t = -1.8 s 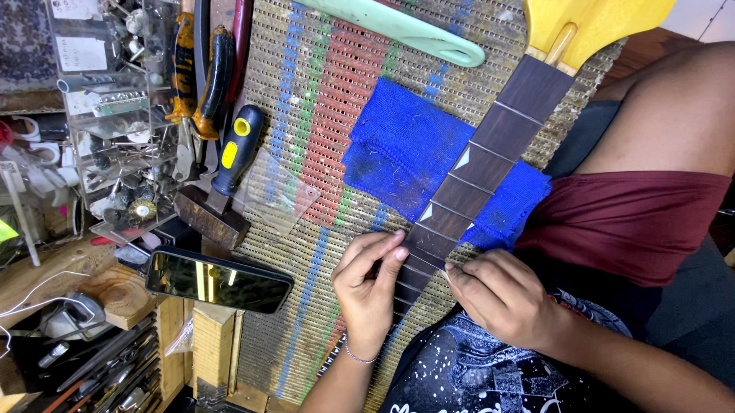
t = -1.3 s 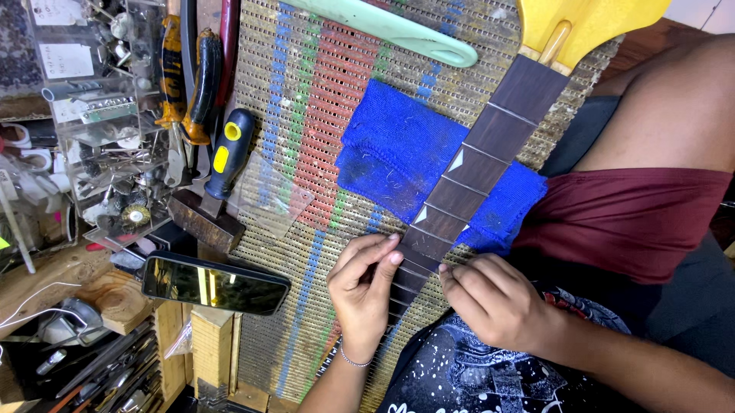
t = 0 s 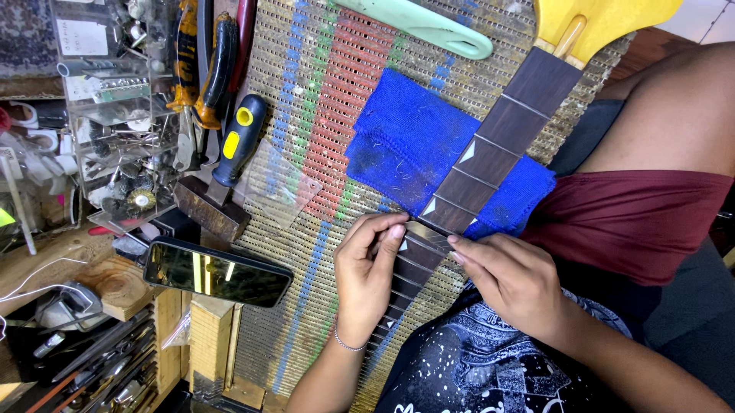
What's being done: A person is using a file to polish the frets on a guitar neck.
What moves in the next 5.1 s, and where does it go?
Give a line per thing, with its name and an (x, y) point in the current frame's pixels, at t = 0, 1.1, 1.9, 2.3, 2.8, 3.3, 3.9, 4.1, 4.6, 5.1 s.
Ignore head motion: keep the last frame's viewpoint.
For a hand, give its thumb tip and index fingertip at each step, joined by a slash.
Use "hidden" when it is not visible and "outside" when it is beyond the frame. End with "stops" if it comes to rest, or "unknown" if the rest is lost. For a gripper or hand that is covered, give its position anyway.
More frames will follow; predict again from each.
snap-off utility knife blade: (428, 233) (423, 237) (421, 237) (421, 237) (419, 237) (419, 236) (417, 236) (417, 237) (454, 231) outside
left hand: (401, 225)/(406, 214) (393, 225)/(399, 234) (389, 222)/(398, 233) (387, 221)/(397, 233) (386, 220)/(396, 232) (383, 221)/(396, 232) (381, 220)/(395, 231) (381, 221)/(395, 232) (382, 236)/(379, 211) outside
right hand: (459, 252)/(448, 243) (454, 251)/(442, 242) (449, 249)/(439, 240) (449, 249)/(437, 238) (449, 250)/(435, 242) (448, 248)/(436, 241) (450, 248)/(436, 237) (449, 250)/(436, 242) (489, 252)/(481, 236) outside

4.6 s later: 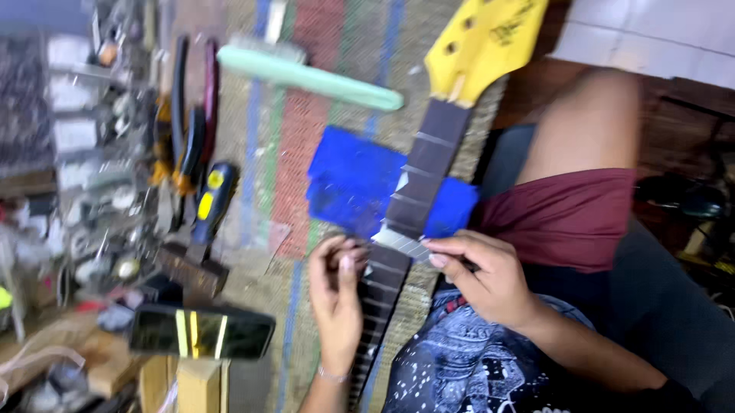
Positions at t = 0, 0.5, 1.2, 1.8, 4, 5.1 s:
snap-off utility knife blade: (403, 244) outside outside outside (459, 265) (384, 252)
left hand: (345, 260)/(342, 239) outside (696, 258)/(687, 272) (710, 312)/(695, 316) unknown
right hand: (434, 257)/(426, 246) outside outside outside (493, 283)/(481, 255) (410, 262)/(398, 253)

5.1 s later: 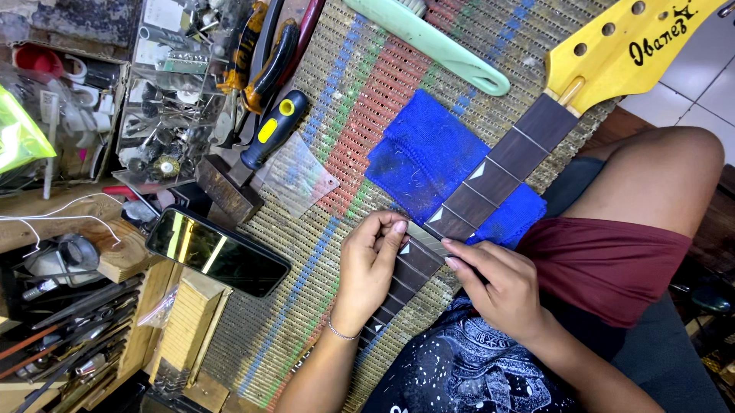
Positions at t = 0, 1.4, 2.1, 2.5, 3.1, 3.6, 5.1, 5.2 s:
snap-off utility knife blade: (426, 239) (423, 240) (421, 241) (422, 241) (425, 243) (426, 244) (418, 262) (416, 263)
guitar neck with yellow headstock: (469, 206) (469, 206) (469, 206) (469, 206) (469, 206) (469, 206) (440, 241) (439, 242)
left hand: (402, 224)/(407, 224) (396, 222)/(403, 229) (395, 222)/(402, 230) (398, 222)/(402, 235) (398, 224)/(402, 237) (399, 225)/(402, 240) (399, 268)/(406, 245) (398, 269)/(405, 245)
right hand: (452, 257)/(442, 244) (450, 256)/(440, 244) (451, 259)/(441, 248) (449, 259)/(438, 248) (451, 260)/(442, 249) (451, 261)/(442, 250) (452, 291)/(431, 263) (450, 292)/(429, 263)

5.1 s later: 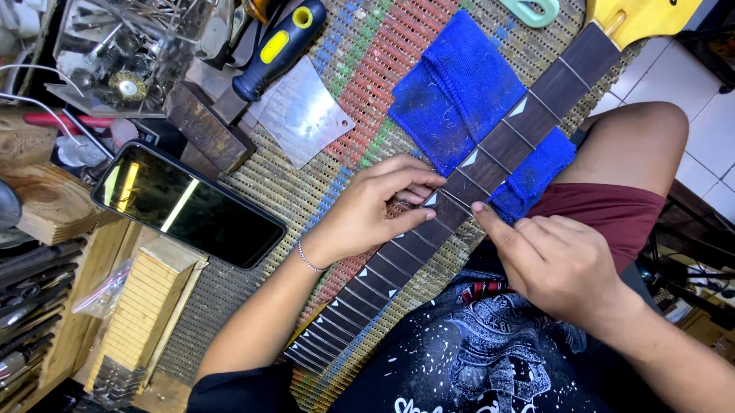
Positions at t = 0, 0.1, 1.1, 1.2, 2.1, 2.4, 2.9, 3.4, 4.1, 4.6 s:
snap-off utility knife blade: (459, 204) (458, 205) (473, 225) (464, 216) (472, 221) (469, 216) (449, 201) (478, 225) (452, 205) (450, 200)
left hand: (435, 214)/(446, 185) (434, 215)/(444, 186) (429, 215)/(439, 190) (428, 216)/(439, 190) (427, 214)/(439, 189) (427, 214)/(439, 188) (427, 214)/(438, 184) (427, 213)/(438, 186) (428, 192)/(440, 185) (424, 181)/(436, 181)
right hand: (502, 232)/(476, 204) (502, 232)/(474, 203) (535, 272)/(489, 231) (535, 251)/(481, 218) (541, 263)/(491, 227) (531, 250)/(487, 222) (516, 229)/(467, 205) (539, 267)/(499, 233) (469, 226)/(473, 204) (471, 220)/(476, 217)

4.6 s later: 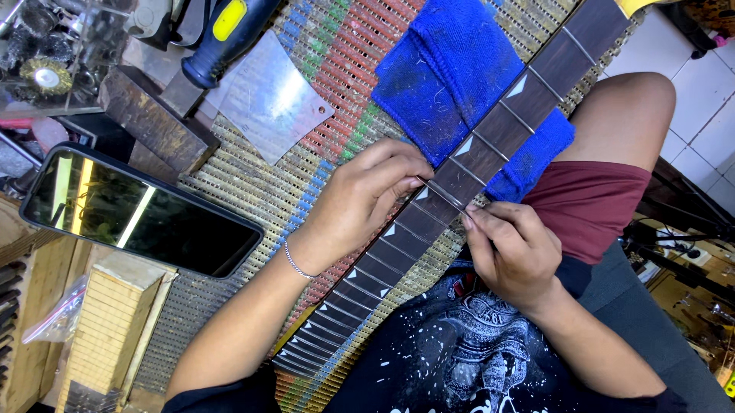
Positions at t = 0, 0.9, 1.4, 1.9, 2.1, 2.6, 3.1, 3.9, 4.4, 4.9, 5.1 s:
snap-off utility knife blade: (444, 195) (444, 206) (441, 216) (444, 206) (449, 209) (445, 213) (453, 214) (439, 210) (437, 209) (447, 208) (443, 205)
left hand: (417, 176)/(431, 176) (411, 186)/(424, 188) (413, 196)/(427, 197) (412, 183)/(426, 186) (418, 192)/(432, 192) (421, 191)/(435, 193) (425, 194)/(439, 197) (408, 186)/(422, 188) (407, 186)/(420, 181) (418, 221)/(416, 185) (419, 217)/(411, 189)
right hand: (466, 214)/(472, 210) (463, 222)/(468, 216) (463, 231)/(469, 226) (464, 224)/(471, 220) (469, 226)/(476, 221) (469, 231)/(476, 223) (470, 230)/(480, 224) (462, 225)/(468, 220) (463, 231)/(467, 226) (485, 247)/(469, 212) (480, 244)/(462, 210)

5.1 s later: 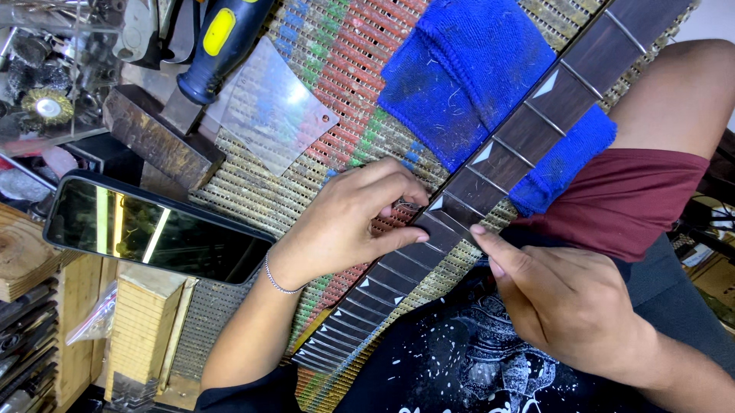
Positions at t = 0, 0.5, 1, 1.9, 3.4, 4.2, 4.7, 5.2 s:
snap-off utility knife blade: (458, 223) (452, 220) (442, 224) (448, 223) (483, 265) (444, 226) stops
right hand: (498, 266)/(478, 231) (492, 264)/(469, 227) (486, 274)/(456, 236) (489, 273)/(464, 234) (542, 334)/(505, 273) (496, 270)/(462, 237) (500, 269)/(462, 235) (507, 283)/(466, 245)

